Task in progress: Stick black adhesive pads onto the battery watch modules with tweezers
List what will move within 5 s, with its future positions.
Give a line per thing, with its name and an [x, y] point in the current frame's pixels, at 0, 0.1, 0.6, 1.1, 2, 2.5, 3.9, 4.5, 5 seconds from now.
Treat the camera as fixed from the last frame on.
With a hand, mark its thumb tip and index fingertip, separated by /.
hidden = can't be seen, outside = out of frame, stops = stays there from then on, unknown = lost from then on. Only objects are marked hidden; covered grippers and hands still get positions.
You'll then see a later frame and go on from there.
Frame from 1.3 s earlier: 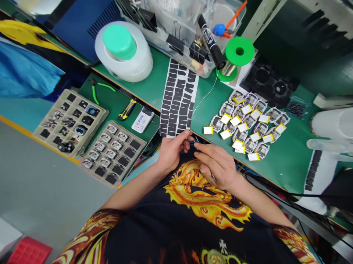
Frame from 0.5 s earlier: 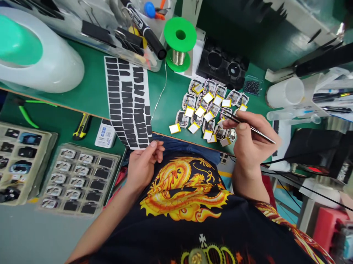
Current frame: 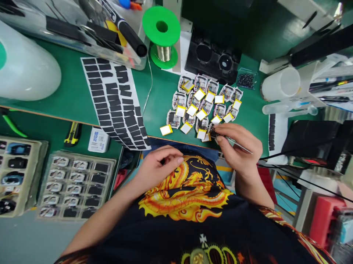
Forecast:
metal tweezers: [233, 142] [233, 144] [226, 146] [225, 147] [240, 149] [226, 148] [270, 146] [166, 120] [147, 124]
left hand: [183, 159]/[183, 159] [187, 163]/[187, 162] [201, 153]/[205, 147] [199, 150]/[205, 144] [202, 147]/[206, 141] [202, 147]/[206, 140] [208, 145]/[205, 138] [150, 139]/[149, 134] [88, 115]/[93, 102]
right hand: [217, 137]/[215, 132] [216, 140]/[213, 135] [213, 141]/[207, 135] [212, 141]/[207, 135] [222, 142]/[221, 135] [214, 143]/[210, 136] [239, 134]/[241, 130] [164, 122]/[138, 111] [147, 122]/[128, 114]

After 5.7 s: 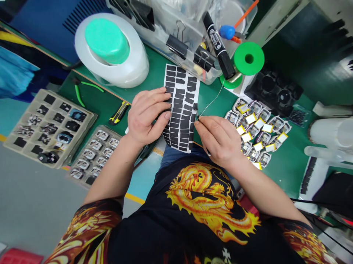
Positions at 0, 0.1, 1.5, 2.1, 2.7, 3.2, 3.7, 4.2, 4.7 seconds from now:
metal tweezers: [203, 137] [203, 137] [203, 136] [201, 136] [201, 136] [200, 137] [199, 136] [199, 138] [211, 151]
small black adhesive pad: hidden hidden hidden hidden hidden [194, 117] [194, 117] [194, 118] [202, 125]
left hand: [169, 116]/[172, 108] [170, 116]/[172, 108] [174, 117]/[174, 112] [174, 118]/[174, 113] [174, 119]/[174, 111] [190, 125]/[183, 125] [192, 125]/[183, 125] [196, 125]/[185, 125] [191, 124]/[182, 125]
right hand: [201, 134]/[191, 125] [201, 134]/[191, 125] [200, 132]/[192, 122] [200, 133]/[191, 123] [199, 134]/[191, 124] [199, 133]/[190, 124] [199, 132]/[190, 124] [199, 133]/[190, 125] [206, 147]/[200, 138]

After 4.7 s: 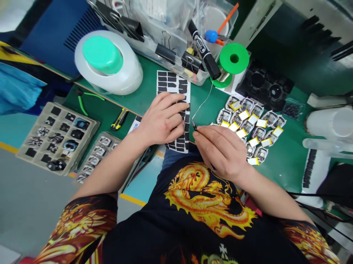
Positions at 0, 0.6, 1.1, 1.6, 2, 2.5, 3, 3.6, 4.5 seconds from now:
metal tweezers: [204, 148] [251, 157] [258, 160] [262, 164] [258, 165] [243, 165] [242, 164] [241, 162] [252, 167]
small black adhesive pad: [194, 124] [232, 131] hidden hidden hidden [233, 143] [234, 142] [234, 141] hidden
left hand: [186, 124]/[177, 125] [183, 127]/[180, 128] [183, 131]/[178, 132] [191, 132]/[186, 135] [215, 152]/[223, 148] [218, 156]/[224, 153] [220, 157]/[224, 153] [219, 156]/[221, 154] [223, 155]/[221, 151]
right hand: [199, 144]/[192, 136] [237, 148]/[238, 141] [244, 151]/[249, 144] [252, 152]/[257, 146] [244, 156]/[245, 149] [234, 157]/[235, 149] [234, 156]/[235, 148] [233, 156]/[234, 148] [241, 158]/[245, 151]

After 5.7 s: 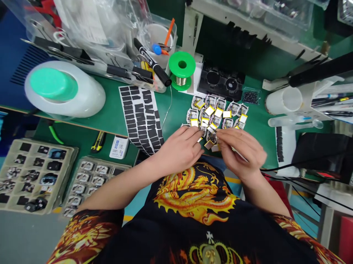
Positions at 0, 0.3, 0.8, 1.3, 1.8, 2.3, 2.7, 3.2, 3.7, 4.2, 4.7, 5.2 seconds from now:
metal tweezers: [232, 147] [236, 147] [182, 128] [167, 122] [161, 121] [158, 127] stops
white sheet of black adhesive pads: [142, 120] [142, 120] [141, 122] [142, 125] [134, 128] stops
left hand: [204, 151]/[195, 147] [205, 152]/[198, 147] [143, 123]/[146, 116] [141, 131]/[146, 123] [135, 130]/[139, 124] [139, 126]/[142, 120] stops
right hand: [220, 140]/[216, 136] [217, 136]/[214, 130] [177, 130]/[161, 122] [164, 123]/[145, 117] [159, 121]/[139, 117] [158, 126]/[137, 122] [158, 126]/[139, 122] stops

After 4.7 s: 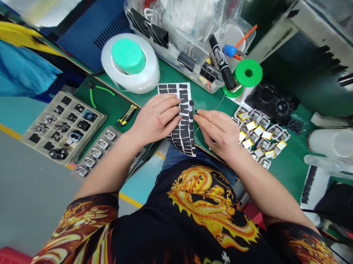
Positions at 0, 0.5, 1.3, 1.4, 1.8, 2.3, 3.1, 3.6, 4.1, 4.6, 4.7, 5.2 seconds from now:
metal tweezers: [204, 127] [203, 127] [203, 128] [203, 128] [203, 129] [203, 129] [202, 130] [202, 129] [201, 132] [210, 134] [212, 134] [276, 152]
small black adhesive pad: hidden hidden hidden hidden hidden [191, 115] [191, 115] [192, 115] [195, 115] [198, 116] [199, 115] [231, 123]
left hand: [178, 119]/[185, 113] [178, 119]/[185, 113] [178, 119]/[185, 114] [178, 119]/[184, 114] [178, 119]/[184, 114] [178, 119]/[184, 113] [189, 118]/[194, 105] [186, 116]/[192, 111] [185, 115]/[192, 110] [189, 115]/[191, 112] [189, 115]/[190, 112] [188, 116]/[191, 117]
right hand: [201, 127]/[191, 118] [200, 126]/[190, 118] [200, 126]/[188, 119] [200, 126]/[189, 119] [199, 126]/[189, 120] [200, 127]/[189, 120] [200, 126]/[189, 120] [199, 126]/[190, 120] [195, 127]/[192, 122] [200, 129]/[194, 123] [204, 131]/[196, 124] [266, 154]/[266, 143]

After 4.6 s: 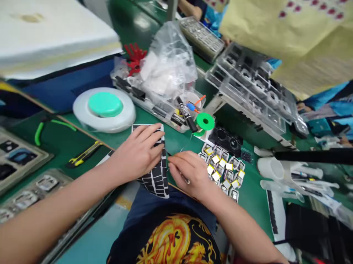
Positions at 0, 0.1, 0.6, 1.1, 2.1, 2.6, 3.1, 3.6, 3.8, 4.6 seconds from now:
metal tweezers: [180, 171] [181, 171] [224, 184] [243, 242] hidden hidden hidden [245, 196] [245, 192] [219, 196]
white sheet of black adhesive pads: [152, 161] [150, 162] [149, 160] [147, 152] stops
small black adhesive pad: [168, 154] [168, 153] [193, 161] hidden hidden hidden hidden [222, 183] [224, 176] [198, 178]
left hand: [160, 153]/[163, 149] [161, 152]/[162, 149] [159, 153]/[162, 154] [41, 183]/[70, 166] [63, 216]/[81, 200] [115, 253]/[128, 250] [184, 236]/[208, 239] [191, 193]/[198, 184] [189, 191]/[194, 180] [190, 188]/[193, 179]
right hand: [170, 166]/[164, 161] [174, 168]/[165, 162] [220, 186]/[217, 176] [245, 217]/[246, 234] unknown

